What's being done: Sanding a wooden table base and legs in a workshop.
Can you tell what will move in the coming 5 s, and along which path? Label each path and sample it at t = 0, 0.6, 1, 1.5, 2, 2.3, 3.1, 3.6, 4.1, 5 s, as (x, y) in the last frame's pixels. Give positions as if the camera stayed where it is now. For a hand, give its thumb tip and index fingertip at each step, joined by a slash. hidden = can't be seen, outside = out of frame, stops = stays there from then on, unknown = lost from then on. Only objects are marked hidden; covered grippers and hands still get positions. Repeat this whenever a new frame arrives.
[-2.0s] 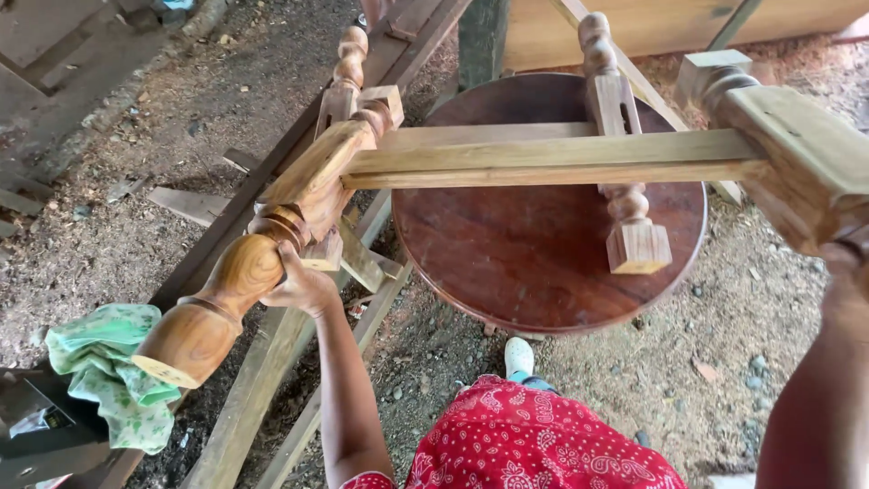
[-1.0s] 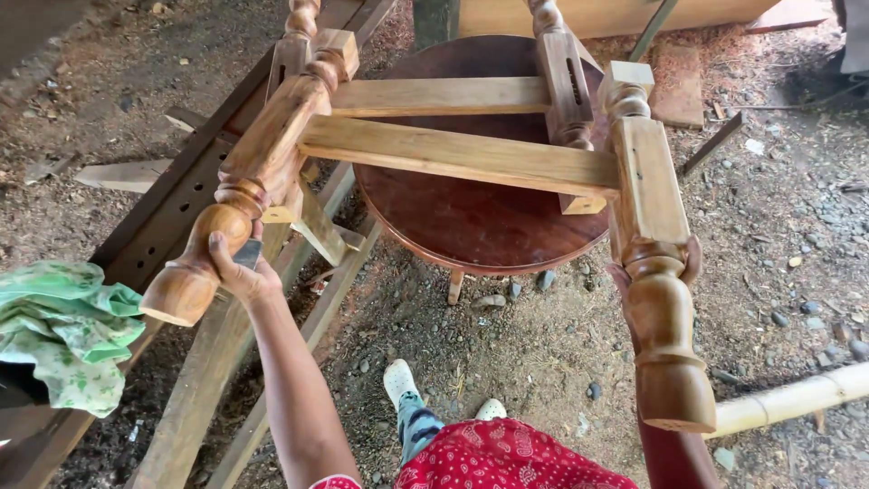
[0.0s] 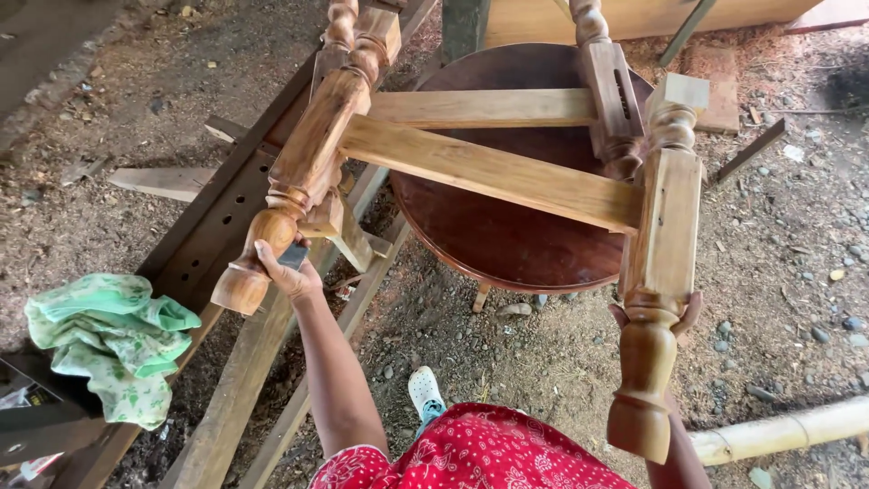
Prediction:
wooden frame with two turned legs and a crossbar: (489, 173) (478, 159) (465, 155) (472, 155) (485, 158) (469, 148) hidden hidden (511, 165) (513, 164)
small dark sanding block: (292, 254) (290, 249) (290, 249) (315, 221) (426, 130) (564, 161) (460, 135) (350, 105) (465, 140) (360, 111)
left hand: (252, 241)/(268, 228) (255, 227)/(280, 220) (266, 231)/(295, 224) (306, 211)/(315, 205) (449, 128)/(440, 116) (589, 174)/(572, 148) (470, 142)/(469, 126) (380, 110)/(381, 113) (486, 158)/(481, 132) (402, 125)/(375, 93)
right hand: (651, 310)/(676, 300) (705, 284)/(725, 255) (526, 172)/(574, 141) (409, 156)/(418, 122) (615, 168)/(641, 134) (614, 147)/(643, 114) unknown

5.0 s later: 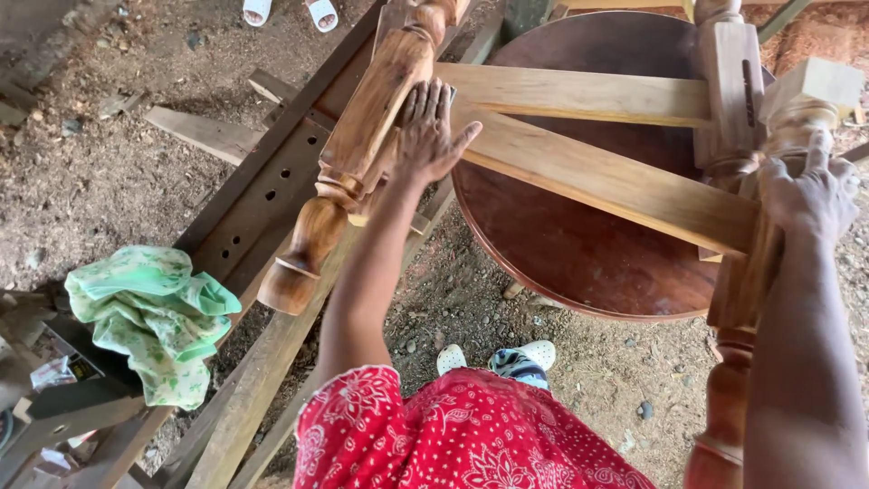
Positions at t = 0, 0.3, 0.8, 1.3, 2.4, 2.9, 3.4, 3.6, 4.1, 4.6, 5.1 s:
wooden frame with two turned legs and a crossbar: (595, 177) (576, 170) (576, 167) (597, 171) hidden hidden (582, 181) (582, 179) (581, 185) (581, 188) (574, 194)
small dark sanding block: (429, 103) (517, 137) (539, 170) (441, 126) (470, 153) (421, 141) (419, 142) (545, 184) (452, 146) (503, 165) (682, 240)
left hand: (478, 126)/(448, 82) (552, 173)/(529, 114) (578, 211)/(547, 148) (477, 153)/(457, 115) (483, 162)/(469, 137) (447, 155)/(440, 132) (436, 150)/(431, 129) (560, 204)/(559, 174) (480, 156)/(473, 133) (520, 176)/(519, 155) (692, 265)/(693, 228)
right hand: (765, 161)/(831, 127) (765, 163)/(827, 128) (762, 158)/(825, 122) (824, 155)/(842, 153) unknown

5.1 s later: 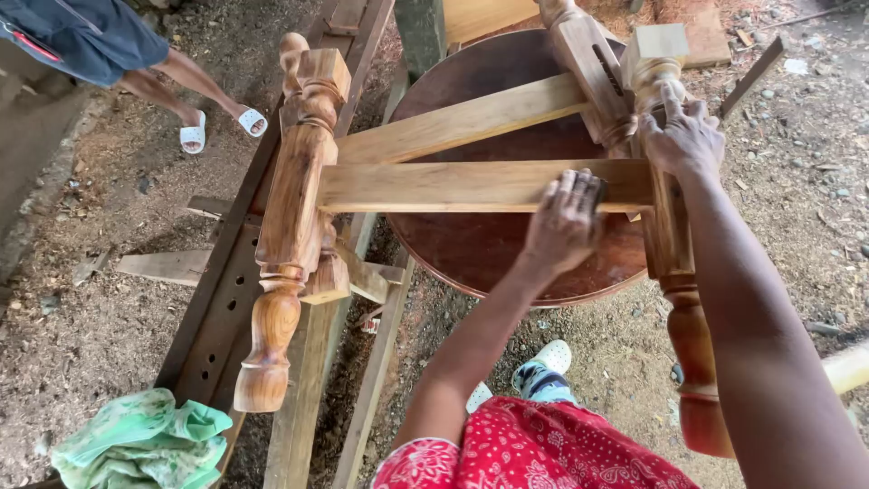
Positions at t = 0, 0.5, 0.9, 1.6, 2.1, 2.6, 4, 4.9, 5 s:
wooden frame with two turned legs and a crossbar: (486, 186) (487, 187) (487, 186) (473, 189) (486, 189) (480, 185) (483, 188) (453, 176) (455, 173)
small dark sanding block: (580, 192) (463, 174) (508, 167) (618, 183) (550, 173) (433, 179) (465, 195) (606, 182) (614, 183)
left hand: (596, 209)/(585, 178) (489, 179)/(476, 155) (525, 182)/(516, 154) (627, 199)/(628, 164) (567, 181)/(562, 156) (458, 182)/(447, 157) (482, 213)/(472, 186) (579, 212)/(605, 200) (586, 212)/(612, 202)
right hand: (646, 115)/(672, 81) (657, 112)/(674, 86) (668, 114)/(678, 87) (661, 120)/(680, 91) (666, 120)/(687, 93) (662, 117)/(682, 92) (662, 118)/(689, 102) (677, 166)/(678, 190) (675, 171)/(677, 193)

